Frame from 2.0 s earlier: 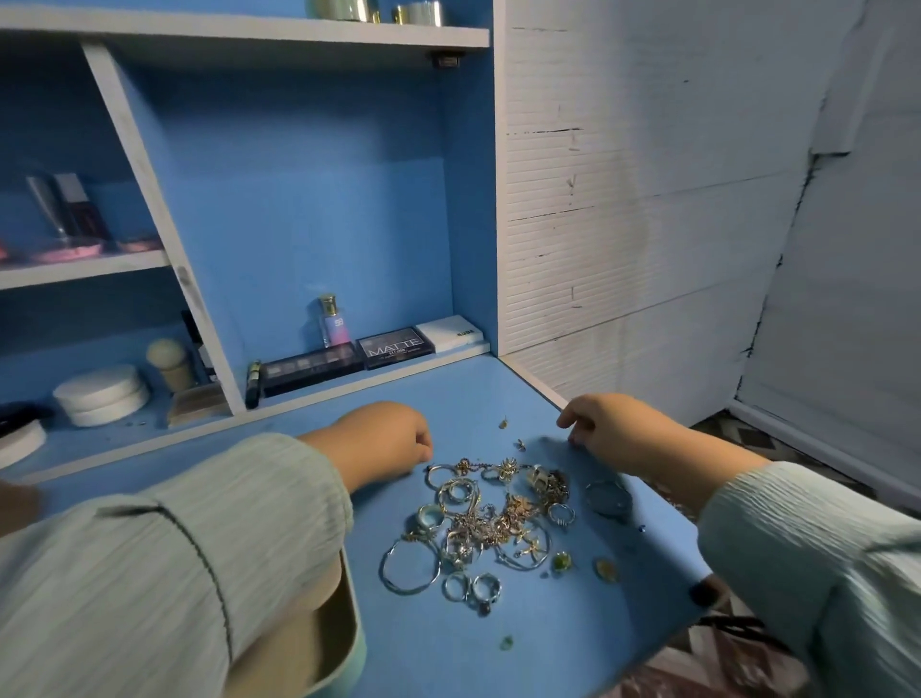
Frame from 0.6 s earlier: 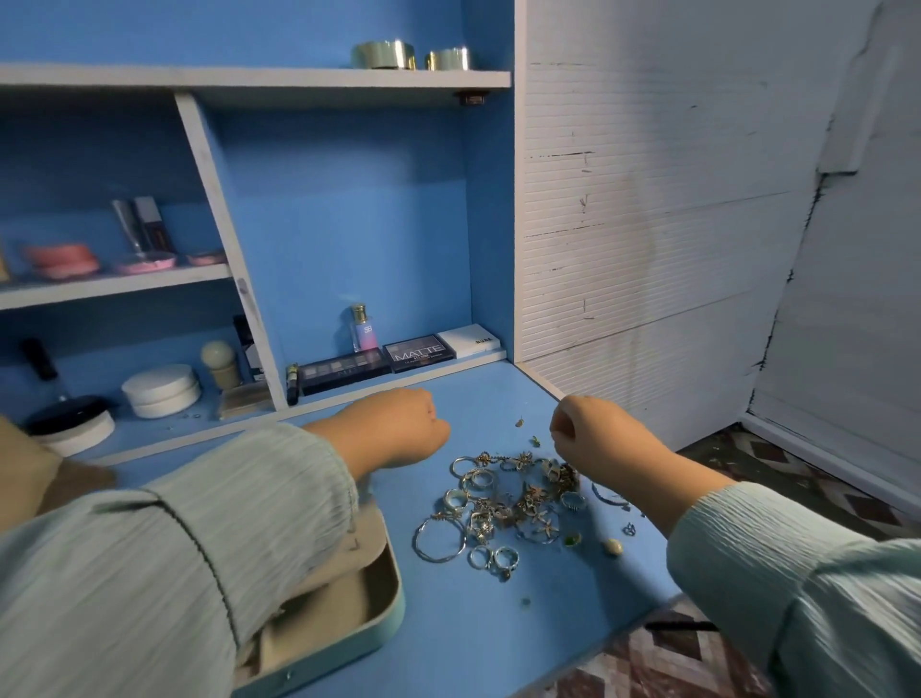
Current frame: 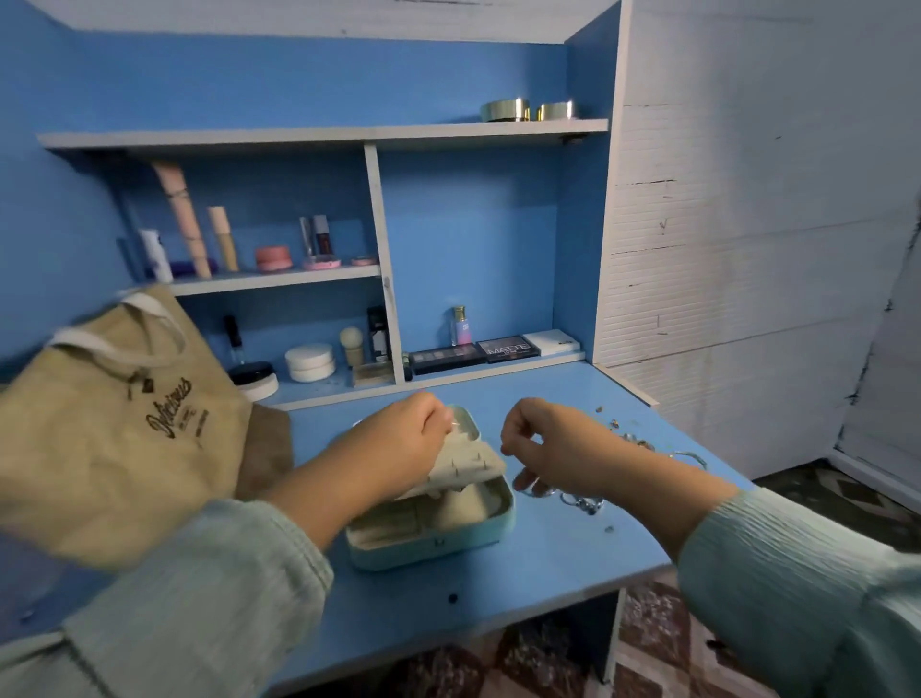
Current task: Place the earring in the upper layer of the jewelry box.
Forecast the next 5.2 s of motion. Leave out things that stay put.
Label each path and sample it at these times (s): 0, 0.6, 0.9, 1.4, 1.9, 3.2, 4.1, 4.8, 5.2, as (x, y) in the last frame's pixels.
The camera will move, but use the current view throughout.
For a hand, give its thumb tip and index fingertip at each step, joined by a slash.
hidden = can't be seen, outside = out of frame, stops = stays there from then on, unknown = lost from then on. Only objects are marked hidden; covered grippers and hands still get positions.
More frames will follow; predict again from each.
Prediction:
cream earring panel of the jewelry box: (449, 465) (412, 435) (416, 418) (417, 414) (417, 415) (433, 441) (443, 462) stops
small stud earring: hidden hidden (355, 450) (368, 433) (368, 436) hidden hidden hidden hidden
left hand: (447, 404)/(442, 435) (334, 446)/(335, 457) (351, 441)/(352, 445) (366, 436)/(361, 432) (368, 437)/(361, 441) (376, 451)/(365, 452) (364, 469)/(357, 469) stops
right hand: (508, 431)/(509, 445) (445, 433)/(440, 441) (432, 419)/(428, 424) (424, 409)/(420, 408) (422, 416)/(420, 415) (424, 398)/(424, 402) (378, 437)/(374, 453) (363, 446)/(364, 456) (366, 446)/(368, 453)

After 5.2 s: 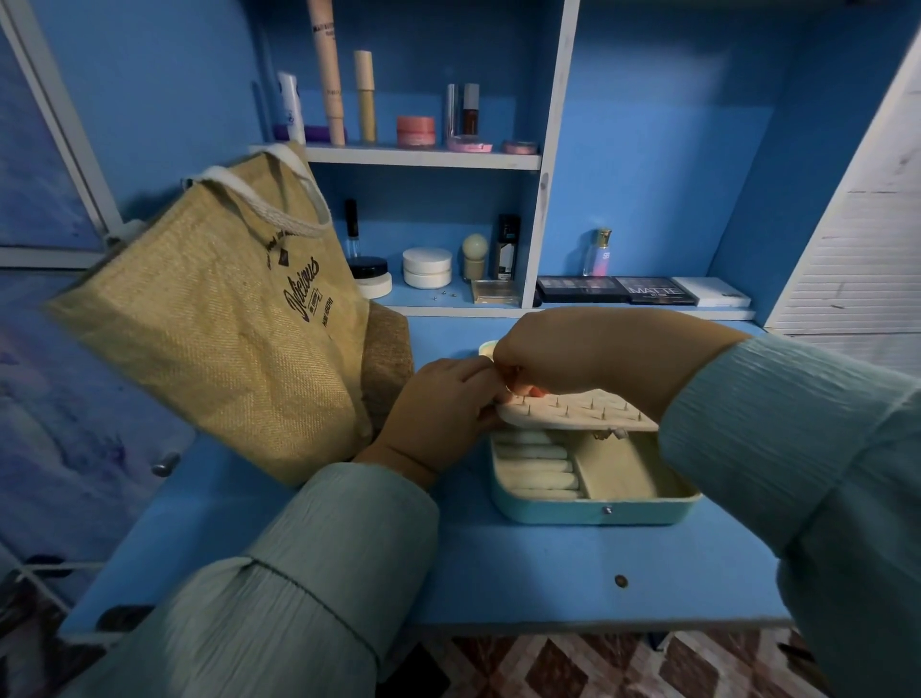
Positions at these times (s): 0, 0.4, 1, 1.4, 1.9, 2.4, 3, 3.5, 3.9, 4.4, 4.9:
cream earring panel of the jewelry box: (581, 412) (582, 408) (592, 407) (587, 406) (587, 408) (586, 407) (582, 395) (576, 395) (588, 401) (624, 410) hidden
left hand: (511, 401)/(496, 398) (507, 398)/(497, 396) (511, 395)/(498, 394) (510, 397)/(495, 394) (510, 399)/(496, 399) (512, 395)/(493, 394) (525, 385)/(495, 388) (507, 388)/(500, 383) (569, 417)/(544, 395) (629, 410)/(618, 404) (775, 404)/(745, 408)
right hand: (515, 374)/(512, 382) (513, 378)/(520, 391) (523, 369)/(508, 380) (517, 375)/(522, 386) (515, 371)/(523, 382) (514, 386)/(509, 394) (540, 362)/(518, 367) (643, 409)/(637, 388) (653, 400)/(642, 390) (686, 417)/(676, 415) (844, 408)/(828, 418)

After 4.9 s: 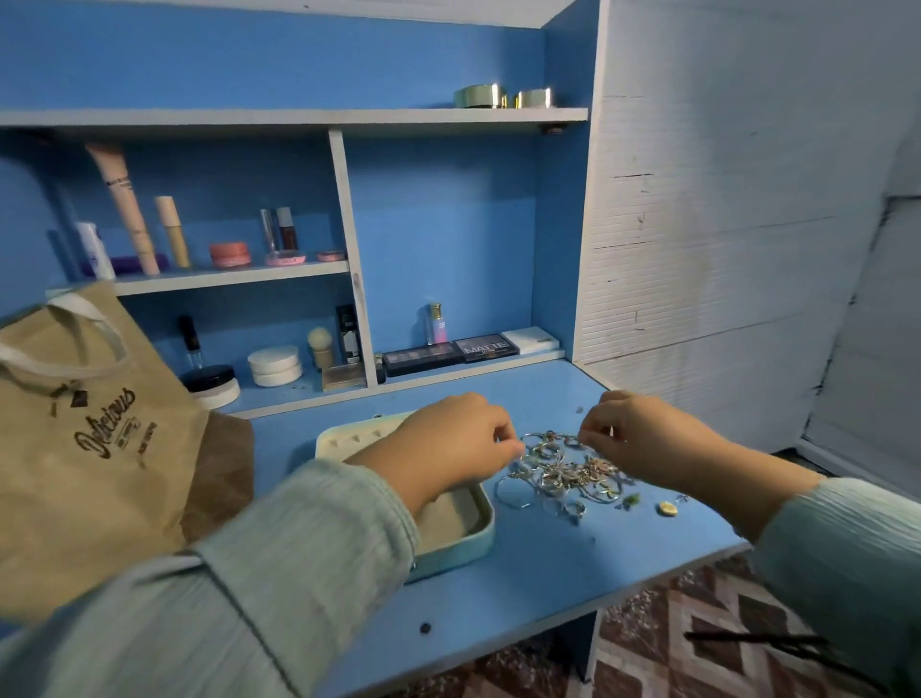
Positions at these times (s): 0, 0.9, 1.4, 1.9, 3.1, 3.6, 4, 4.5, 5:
cream earring panel of the jewelry box: hidden hidden hidden hidden (418, 486) (386, 449) (370, 425) stops
small stud earring: hidden (594, 425) (589, 425) (566, 418) (447, 442) (357, 431) (347, 439) (354, 449) (358, 444)
left hand: (522, 439)/(512, 446) (585, 411)/(600, 410) (589, 421)/(586, 424) (565, 416)/(561, 420) (444, 442)/(455, 430) (359, 427)/(356, 421) (343, 441)/(342, 431) (357, 443)/(354, 440) (363, 438)/(359, 431)
right hand: (576, 429)/(575, 438) (631, 422)/(613, 418) (615, 418)/(588, 413) (615, 418)/(606, 424) (461, 468)/(463, 472) (441, 429)/(439, 435) (419, 406)/(412, 410) (404, 407)/(397, 407) (403, 409)/(398, 409)

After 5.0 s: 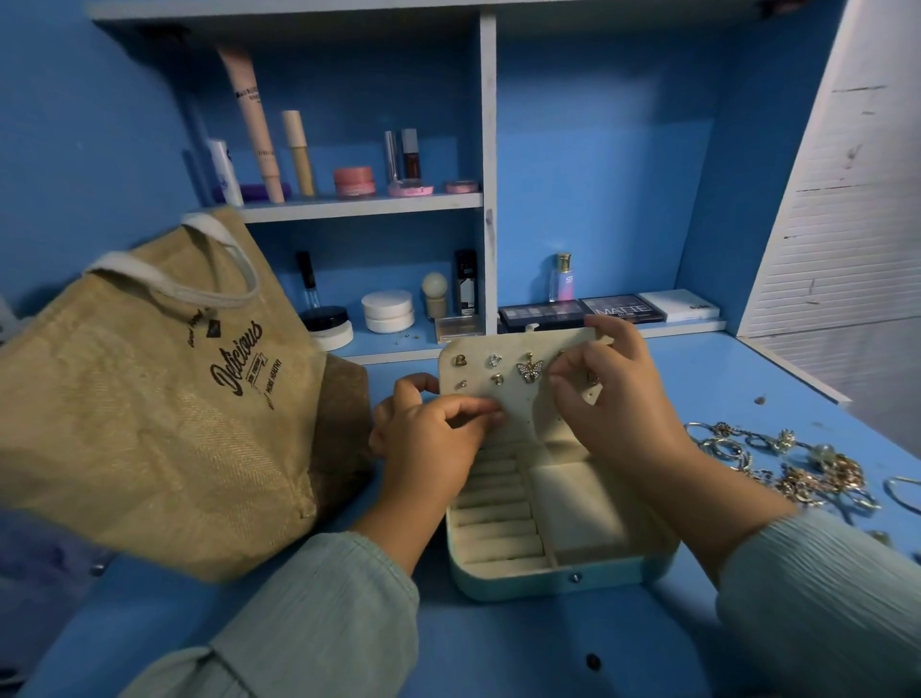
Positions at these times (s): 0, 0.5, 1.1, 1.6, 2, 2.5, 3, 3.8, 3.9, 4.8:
cream earring panel of the jewelry box: (517, 387) (519, 391) (518, 387) (519, 397) (543, 432) (557, 454) (558, 458) stops
left hand: (503, 405)/(497, 396) (500, 408)/(493, 403) (505, 409)/(422, 364) (504, 409)/(479, 405) (507, 436)/(481, 441) (490, 458)/(490, 450) (487, 457)/(492, 450) (489, 455)/(491, 454) (489, 455)/(492, 448) (484, 459)/(489, 457)
right hand: (556, 377)/(554, 376) (559, 382)/(556, 380) (558, 381)/(559, 380) (579, 362)/(587, 367) (592, 358)/(591, 364) (513, 418)/(509, 428) (502, 433)/(498, 444) stops

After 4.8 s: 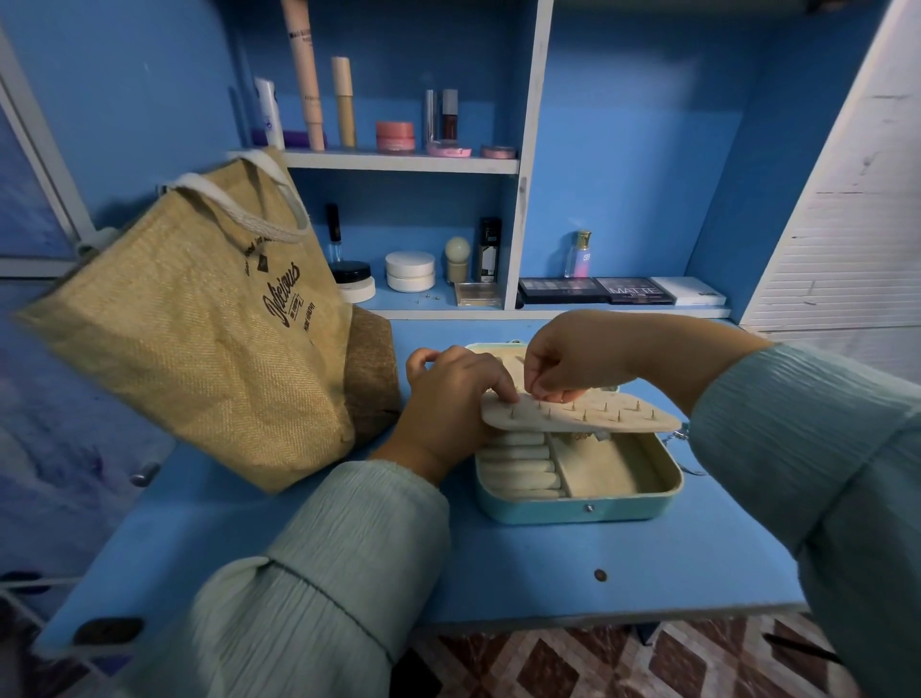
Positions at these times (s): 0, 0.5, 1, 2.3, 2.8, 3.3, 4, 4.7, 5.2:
cream earring panel of the jewelry box: (580, 413) (578, 414) (578, 413) (553, 379) (554, 381) (554, 381) (555, 388) (581, 417) (543, 409)
left hand: (507, 406)/(513, 404) (505, 407)/(511, 406) (505, 408)/(512, 406) (542, 374)/(494, 370) (533, 375)/(494, 372) (528, 377)/(493, 370) (548, 418)/(499, 347) (575, 432)/(574, 431) (758, 402)/(737, 410)
right hand: (530, 386)/(529, 393) (525, 386)/(524, 397) (530, 389)/(525, 398) (568, 368)/(544, 369) (571, 374)/(545, 374) (572, 374)/(545, 372) (622, 377)/(630, 373) (637, 416)/(624, 412) (814, 412)/(802, 423)

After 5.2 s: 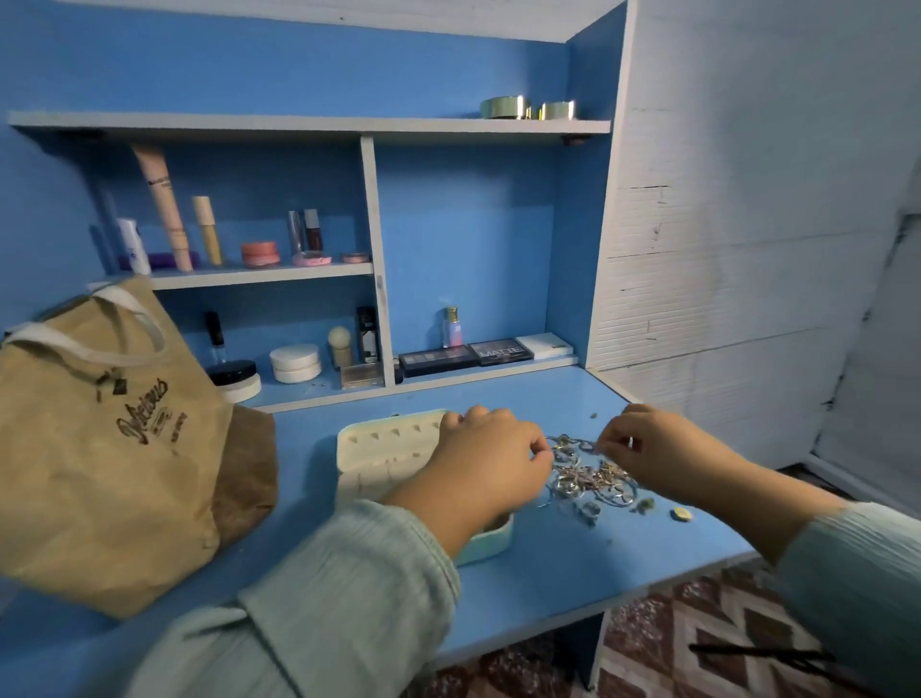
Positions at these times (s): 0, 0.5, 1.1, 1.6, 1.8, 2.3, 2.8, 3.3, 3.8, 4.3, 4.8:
cream earring panel of the jewelry box: (389, 479) (389, 479) (389, 479) (389, 479) (389, 479) (389, 479) (445, 477) (416, 426) (403, 417) stops
small stud earring: (593, 416) (593, 416) (593, 414) (575, 410) (566, 408) (539, 403) (464, 422) (398, 374) (395, 420) (395, 427) (405, 441)
left hand: (546, 443)/(543, 450) (591, 400)/(577, 402) (592, 410)/(593, 405) (592, 404)/(594, 404) (592, 390)/(593, 388) (532, 401)/(547, 397) (467, 423)/(479, 406) (407, 379)/(408, 362) (395, 427)/(395, 404) (394, 425)/(394, 418) (392, 446)/(392, 439)
right hand: (597, 441)/(596, 450) (681, 430)/(662, 429) (638, 420)/(627, 419) (640, 416)/(635, 420) (637, 411)/(635, 410) (562, 423)/(563, 429) (499, 465)/(497, 474) (470, 409)/(464, 415) (457, 392)/(450, 398) (459, 397)/(453, 403) (456, 402)/(456, 409)

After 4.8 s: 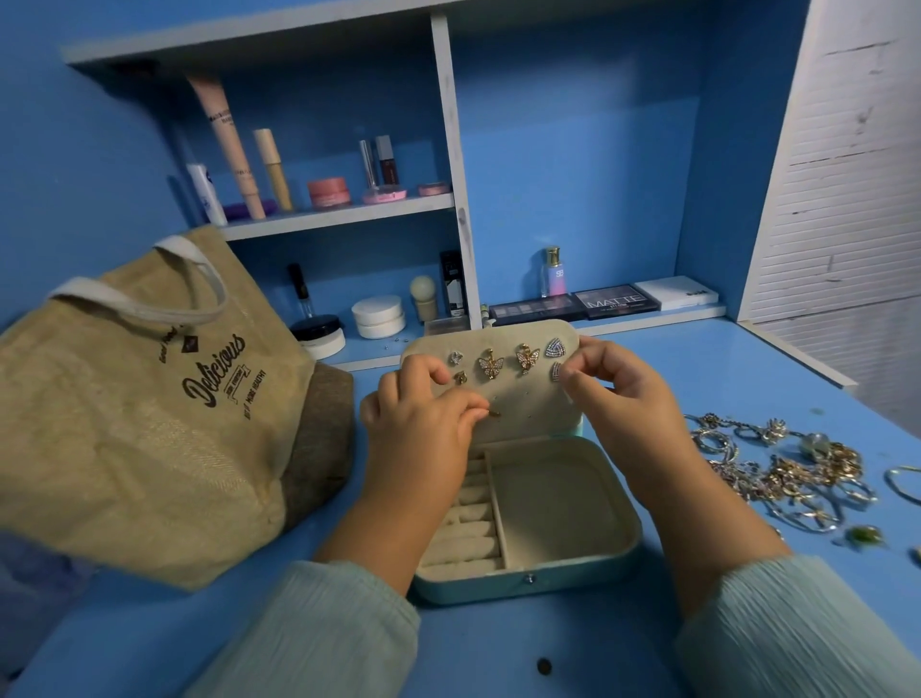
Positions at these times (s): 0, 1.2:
left hand: (478, 419)/(478, 411) (487, 402)/(464, 384)

